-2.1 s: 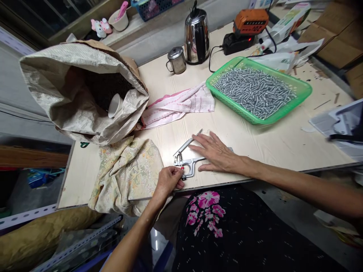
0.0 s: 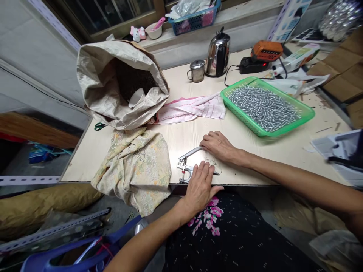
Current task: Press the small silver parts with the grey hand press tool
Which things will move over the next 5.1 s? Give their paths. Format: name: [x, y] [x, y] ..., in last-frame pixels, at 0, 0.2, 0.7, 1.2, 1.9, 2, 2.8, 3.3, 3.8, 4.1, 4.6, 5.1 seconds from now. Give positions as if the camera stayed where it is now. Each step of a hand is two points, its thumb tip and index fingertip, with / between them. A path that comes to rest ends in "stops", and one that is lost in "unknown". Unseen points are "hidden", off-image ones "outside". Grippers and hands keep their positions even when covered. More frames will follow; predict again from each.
left hand: [223, 189]/[215, 167] [224, 190]/[214, 172] [216, 186]/[210, 171] [129, 147]/[132, 148] [136, 155]/[138, 156] [138, 158]/[140, 160] [151, 162]/[151, 164] [189, 169]/[186, 170] [194, 170]/[189, 172] [193, 172]/[187, 174] [194, 173]/[188, 176] [191, 173]/[186, 179]
right hand: [202, 148]/[202, 150] [186, 172]/[180, 178] [184, 151]/[182, 154] [222, 123]/[218, 120] [146, 156]/[147, 158] [148, 160]/[149, 161] [199, 169]/[201, 174] [212, 163]/[211, 168] [212, 162]/[209, 167] [207, 162]/[205, 167] [205, 170]/[197, 147] [204, 166]/[203, 151]

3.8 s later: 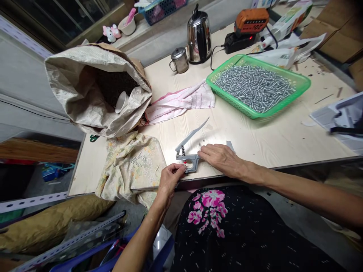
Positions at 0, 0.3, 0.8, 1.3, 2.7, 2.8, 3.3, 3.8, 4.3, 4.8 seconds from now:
left hand: [188, 166]/[185, 169] [189, 168]/[184, 171] [190, 169]/[185, 173] [188, 169]/[184, 176] [218, 172]/[213, 155] [223, 174]/[216, 157] [183, 165]/[178, 168] [182, 140]/[179, 141] [153, 156]/[155, 158] [161, 168]/[163, 168]
right hand: [205, 155]/[204, 161] [201, 156]/[201, 160] [202, 164]/[190, 142] [200, 160]/[197, 145] [200, 138]/[200, 137] [198, 137]/[199, 136] [201, 161]/[200, 159] [208, 154]/[206, 157] stops

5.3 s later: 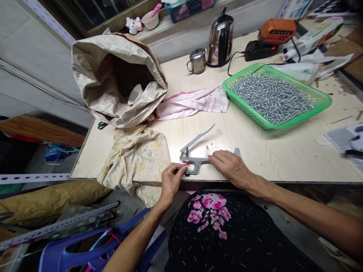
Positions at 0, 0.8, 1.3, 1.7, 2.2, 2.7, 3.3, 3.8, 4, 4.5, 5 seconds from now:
grey hand press tool: [195, 156] [197, 157] [198, 158] [198, 158] [199, 159] [207, 157] [210, 156] [195, 158] [192, 157] [188, 161] [188, 161]
left hand: [186, 166]/[187, 168] [186, 168]/[185, 172] [186, 169]/[185, 173] [187, 169]/[185, 173] [187, 168]/[185, 172] [201, 166]/[199, 149] [207, 159]/[207, 156] [218, 174]/[217, 157] [225, 181]/[221, 163] [148, 159]/[151, 157] [146, 157]/[148, 158]
right hand: [215, 160]/[211, 164] [212, 160]/[212, 165] [213, 160]/[212, 166] [209, 163]/[209, 160] [206, 165]/[197, 140] [207, 165]/[204, 151] [213, 156]/[211, 159] [209, 142]/[209, 140] [206, 139]/[207, 139] [187, 170]/[189, 174] [212, 128]/[205, 125]

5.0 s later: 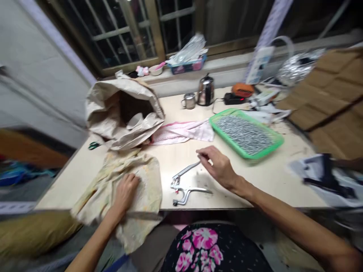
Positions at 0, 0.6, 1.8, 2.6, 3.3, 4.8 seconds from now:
left hand: [139, 180]/[141, 181] [158, 182]/[157, 183] [184, 195]/[179, 199] [186, 197]/[179, 203] [186, 191]/[181, 185] [215, 213]/[207, 190]
right hand: [204, 155]/[199, 152] [199, 189]/[201, 191] [202, 185]/[201, 191] [197, 193]/[189, 167] [197, 187]/[196, 176] [187, 176]/[185, 175]

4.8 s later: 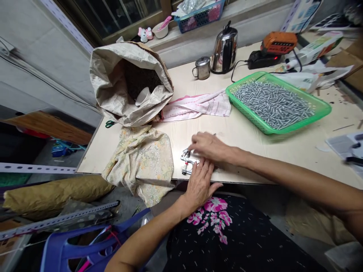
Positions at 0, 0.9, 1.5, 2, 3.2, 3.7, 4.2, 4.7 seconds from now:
grey hand press tool: [192, 161] [191, 159] [192, 157] [192, 158] [194, 158] [194, 158] [202, 154] [205, 155]
left hand: [222, 186]/[216, 166] [154, 149]/[154, 151] [171, 159]/[171, 159] [189, 167]/[186, 169] [186, 168]/[185, 172] [186, 165]/[184, 169] [200, 162]/[202, 146] [204, 158]/[202, 157]
right hand: [195, 152]/[193, 152] [235, 125]/[227, 123] [202, 161]/[203, 165] [205, 161]/[203, 164] [203, 166]/[197, 143] [203, 162]/[202, 150] [208, 161]/[205, 149] [206, 154]/[206, 156]

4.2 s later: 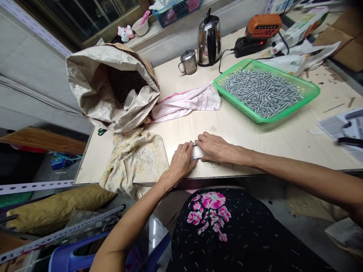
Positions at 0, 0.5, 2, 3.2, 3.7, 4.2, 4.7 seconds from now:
grey hand press tool: [196, 152] [199, 153] [186, 154] stops
left hand: [195, 160]/[195, 143] [198, 156]/[197, 155] [184, 163]/[174, 169] [137, 147]/[140, 146] [143, 159]/[142, 163] [141, 158]/[143, 160] [145, 155]/[146, 157]
right hand: [203, 158]/[198, 147] [200, 152]/[200, 153] [194, 157]/[197, 156] stops

